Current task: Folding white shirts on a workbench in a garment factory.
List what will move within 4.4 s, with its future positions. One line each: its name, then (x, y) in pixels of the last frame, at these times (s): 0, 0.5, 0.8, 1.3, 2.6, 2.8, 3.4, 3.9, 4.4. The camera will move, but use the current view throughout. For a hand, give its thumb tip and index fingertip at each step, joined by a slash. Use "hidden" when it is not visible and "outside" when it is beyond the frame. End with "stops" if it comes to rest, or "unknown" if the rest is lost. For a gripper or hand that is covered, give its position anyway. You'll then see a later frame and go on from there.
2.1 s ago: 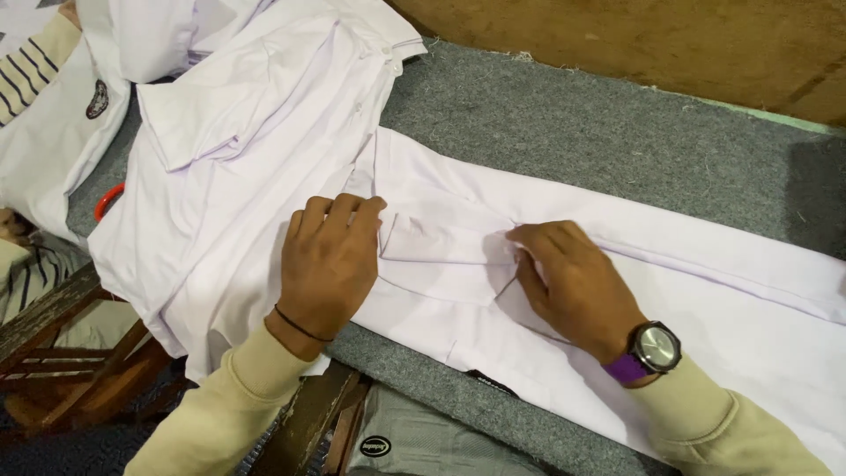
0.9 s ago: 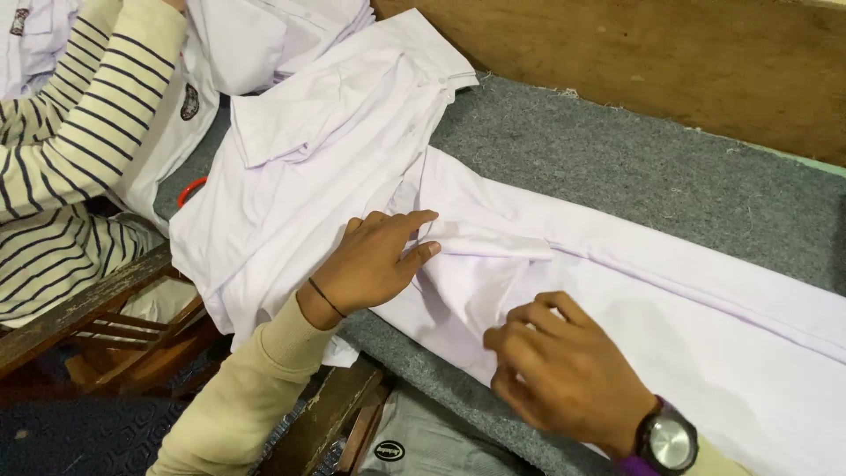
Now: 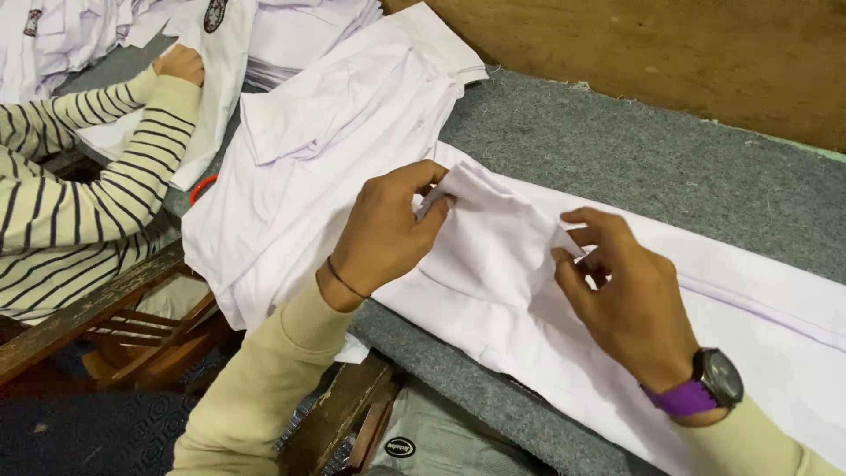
white short-sleeved shirt: (621, 317) (624, 312) (624, 307) (615, 295) (613, 305) (617, 309) (620, 314) stops
left hand: (443, 200)/(447, 196) (466, 195)/(479, 186) (469, 209)/(484, 199) (460, 213)/(459, 202) (511, 299)/(521, 243) (506, 311)/(514, 248) (505, 311)/(507, 245) (512, 311)/(516, 247) (512, 308)/(516, 245)
right hand: (559, 261)/(567, 224) (550, 276)/(564, 234) (551, 271)/(549, 244) (533, 311)/(513, 274) (563, 363)/(571, 291) (667, 424)/(711, 350) (798, 473)/outside (791, 468)/outside (788, 468)/outside

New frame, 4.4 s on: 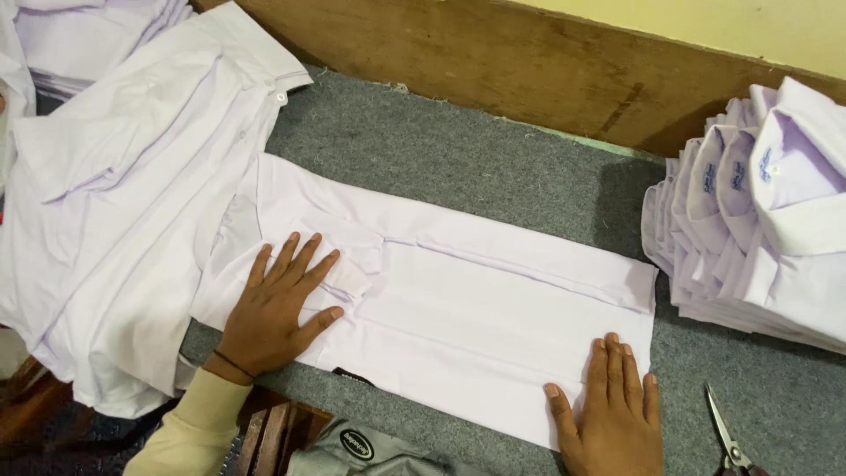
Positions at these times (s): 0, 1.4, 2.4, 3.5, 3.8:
white short-sleeved shirt: (434, 294) (419, 291) (419, 299) (441, 256) (446, 250)
left hand: (339, 309)/(335, 251) (381, 190)/(365, 158) (298, 151)/(299, 127) (356, 77)/(348, 75) (418, 90)/(432, 58)
right hand: (552, 388)/(603, 339) (560, 275)/(595, 249) (611, 284)/(628, 258) (618, 372)/(646, 365) (628, 367)/(664, 335)

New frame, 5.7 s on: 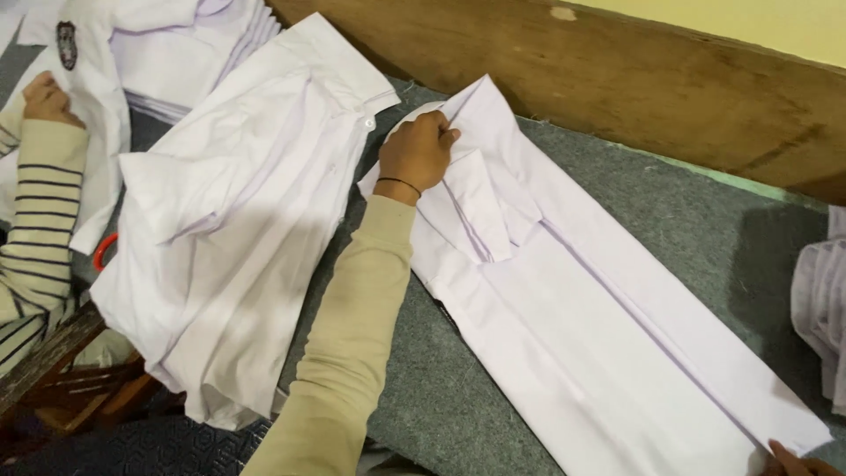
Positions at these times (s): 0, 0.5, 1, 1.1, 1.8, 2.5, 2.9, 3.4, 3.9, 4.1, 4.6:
white short-sleeved shirt: (568, 304) (565, 296) (560, 296) (559, 298) (555, 292) (555, 288) (549, 292) (551, 314) (540, 335) (529, 297) (538, 320)
left hand: (452, 133)/(446, 139) (462, 131)/(444, 123) (471, 154)/(469, 152) (470, 153)/(466, 153) (454, 135)/(441, 131) (440, 160)/(439, 145) (441, 112)/(440, 95) (425, 129)/(404, 118) (434, 181)/(415, 134) (598, 475)/(629, 433) outside

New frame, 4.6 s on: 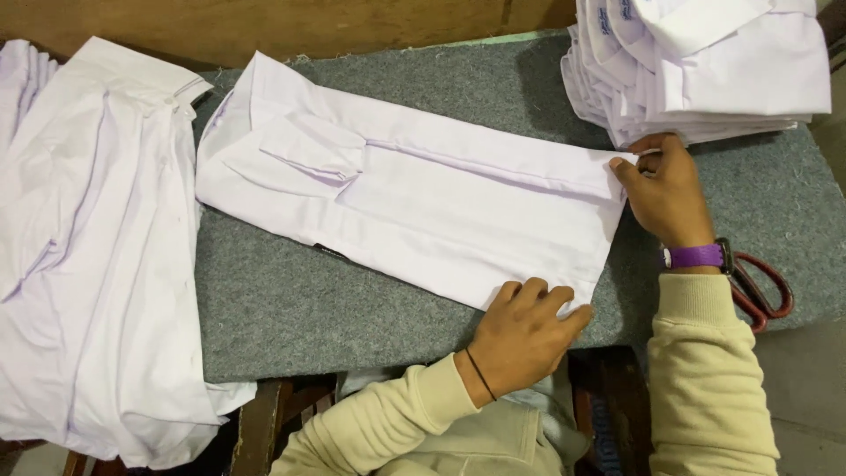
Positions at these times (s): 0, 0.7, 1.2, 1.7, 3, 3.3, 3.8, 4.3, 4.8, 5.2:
white short-sleeved shirt: (403, 198) (398, 190) (392, 182) (387, 184) (400, 185) (398, 187) (397, 186) (401, 181) (391, 187) (384, 186)
left hand: (565, 334)/(581, 312) (485, 294)/(491, 245) (497, 287)/(489, 247) (478, 281)/(470, 245) (515, 307)/(529, 306) (494, 306)/(507, 302) (513, 314)/(525, 308) (535, 300)/(543, 241) (531, 334)/(539, 241) (525, 326)/(540, 289)
right hand: (615, 162)/(630, 152) (547, 129)/(548, 124) (545, 134)/(544, 134) (522, 143)/(521, 146) (513, 142)/(517, 141) (509, 141)/(514, 141) (501, 141)/(509, 142) (524, 142)/(525, 127) (487, 175)/(502, 135) (553, 142)/(552, 137)

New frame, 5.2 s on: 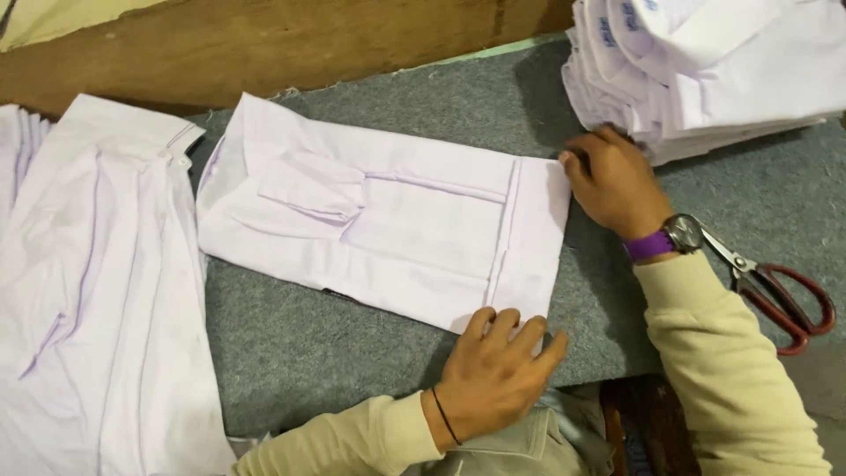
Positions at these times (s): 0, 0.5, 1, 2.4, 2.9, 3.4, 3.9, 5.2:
white short-sleeved shirt: (387, 222) (393, 227) (446, 293) hidden (444, 293) (376, 222) stops
left hand: (548, 364)/(561, 326) (542, 346)/(551, 336) outside unknown
right hand: (561, 158)/(560, 151) (560, 178)/(570, 160) (735, 359)/(698, 330) unknown

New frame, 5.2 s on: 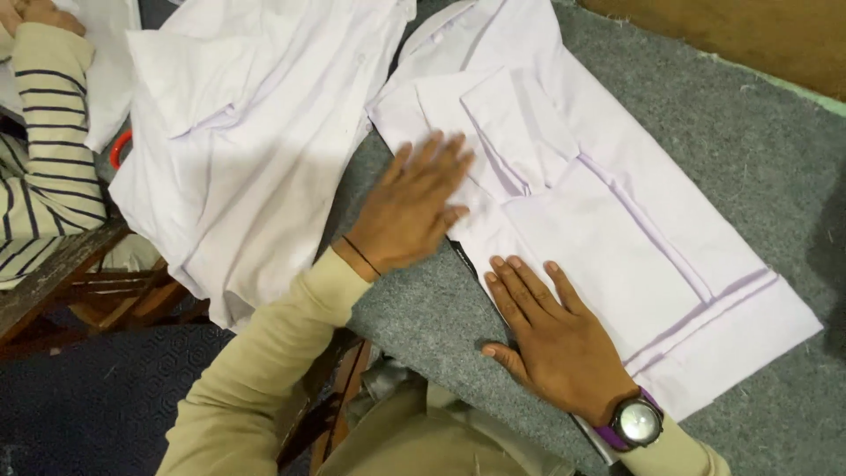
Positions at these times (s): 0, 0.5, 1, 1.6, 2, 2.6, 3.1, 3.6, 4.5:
white short-sleeved shirt: (575, 218) (580, 220) (572, 208) (553, 243) (560, 303) (567, 312) (594, 311) (574, 295) (560, 271)
left hand: (458, 198)/(458, 138) (442, 100)/(464, 62) (445, 108)/(466, 65) (288, 259)/(326, 249) (296, 319)/(323, 346) (443, 212)/(471, 170) outside unknown
right hand: (481, 351)/(488, 275) (513, 275)/(516, 222) (587, 219)/(589, 177) (680, 473)/outside outside outside outside outside (548, 246)/(587, 196)

